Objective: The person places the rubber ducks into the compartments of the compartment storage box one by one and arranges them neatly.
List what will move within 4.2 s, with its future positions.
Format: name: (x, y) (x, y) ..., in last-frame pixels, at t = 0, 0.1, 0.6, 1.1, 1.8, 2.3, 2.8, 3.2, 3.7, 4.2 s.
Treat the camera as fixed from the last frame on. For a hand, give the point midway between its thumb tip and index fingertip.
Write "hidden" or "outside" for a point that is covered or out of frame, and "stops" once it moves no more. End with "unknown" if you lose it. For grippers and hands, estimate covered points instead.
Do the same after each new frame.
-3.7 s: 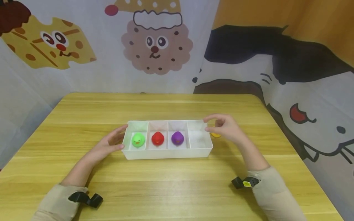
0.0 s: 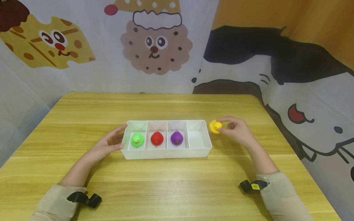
yellow rubber duck: (216, 126) (215, 126) (212, 126) (204, 128) (199, 133) (198, 136) (196, 137) stops
right hand: (218, 126) (218, 126) (215, 126) (207, 128) (202, 133) (200, 135) (198, 137) stops

